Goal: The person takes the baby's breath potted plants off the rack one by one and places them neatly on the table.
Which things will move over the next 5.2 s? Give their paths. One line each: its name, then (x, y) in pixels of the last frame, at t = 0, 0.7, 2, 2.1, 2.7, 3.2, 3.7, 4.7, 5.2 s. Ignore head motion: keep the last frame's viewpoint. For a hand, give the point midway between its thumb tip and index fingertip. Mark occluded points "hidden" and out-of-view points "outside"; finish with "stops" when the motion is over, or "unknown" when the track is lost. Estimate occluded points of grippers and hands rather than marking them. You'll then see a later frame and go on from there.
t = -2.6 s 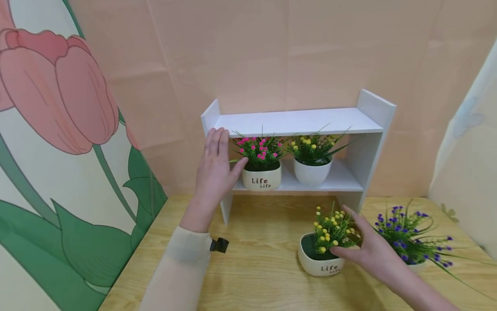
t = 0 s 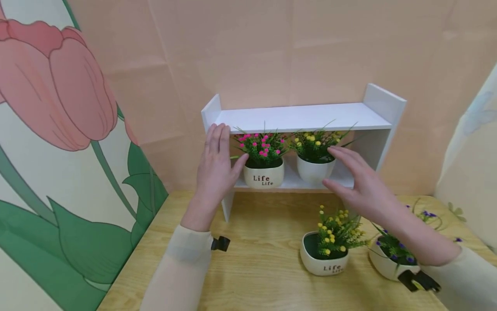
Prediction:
right hand: (335, 166) (343, 150) (362, 141) stops

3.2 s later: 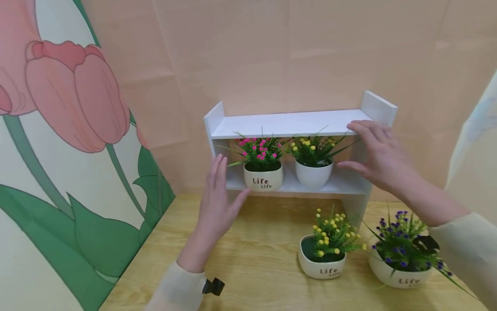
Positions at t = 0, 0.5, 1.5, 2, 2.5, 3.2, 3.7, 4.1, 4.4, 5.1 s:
pink-flowered plant in white Life pot: (262, 166) (262, 166) (262, 166) (263, 165) (264, 165) (262, 168) (257, 172) (252, 179) (253, 186) (254, 200)
left hand: (247, 174) (258, 195) (263, 176) (269, 167) (271, 167) (268, 170) (263, 176) (257, 182) (255, 189) (258, 201)

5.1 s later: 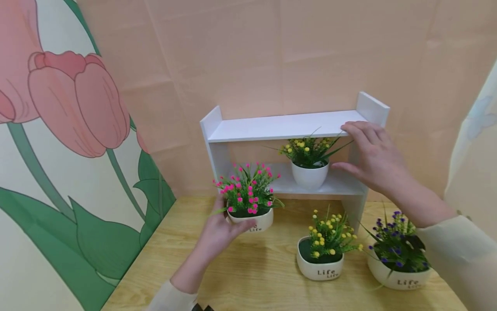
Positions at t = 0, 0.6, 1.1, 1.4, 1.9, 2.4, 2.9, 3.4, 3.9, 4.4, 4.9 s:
pink-flowered plant in white Life pot: (250, 201) (254, 213) (265, 234) (267, 238) stops
left hand: (254, 203) (260, 214) (271, 233) (273, 236) (273, 241) (273, 243) (271, 242) (265, 237) (257, 219) (254, 200) (258, 187)

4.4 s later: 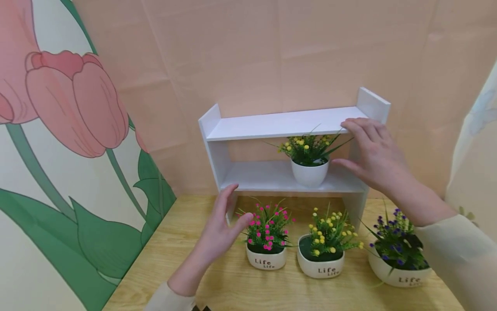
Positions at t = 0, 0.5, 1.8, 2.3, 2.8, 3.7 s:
left hand: (254, 199) (257, 186) (275, 172) (277, 173) (285, 166) (306, 161)

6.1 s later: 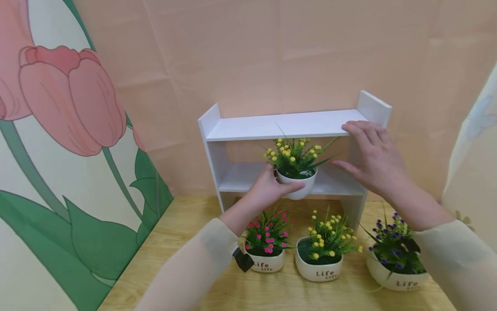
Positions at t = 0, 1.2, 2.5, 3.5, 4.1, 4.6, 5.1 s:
yellow-flowered plant in plain round white pot: (296, 170) (274, 180) (225, 190) (210, 200) (213, 205) stops
left hand: (305, 170) (289, 185) (238, 192) (223, 202) (224, 206) stops

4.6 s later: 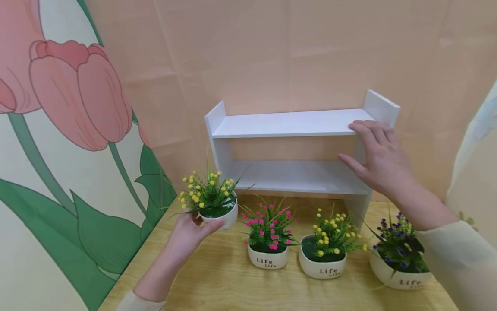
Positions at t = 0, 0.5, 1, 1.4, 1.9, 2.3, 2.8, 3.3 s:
yellow-flowered plant in plain round white pot: (216, 204) (214, 205) (215, 215) (216, 219) (216, 224) (217, 226) (218, 229) (218, 230)
left hand: (227, 206) (228, 207) (227, 216) (228, 220) (228, 224) (228, 226) (229, 230) (230, 234)

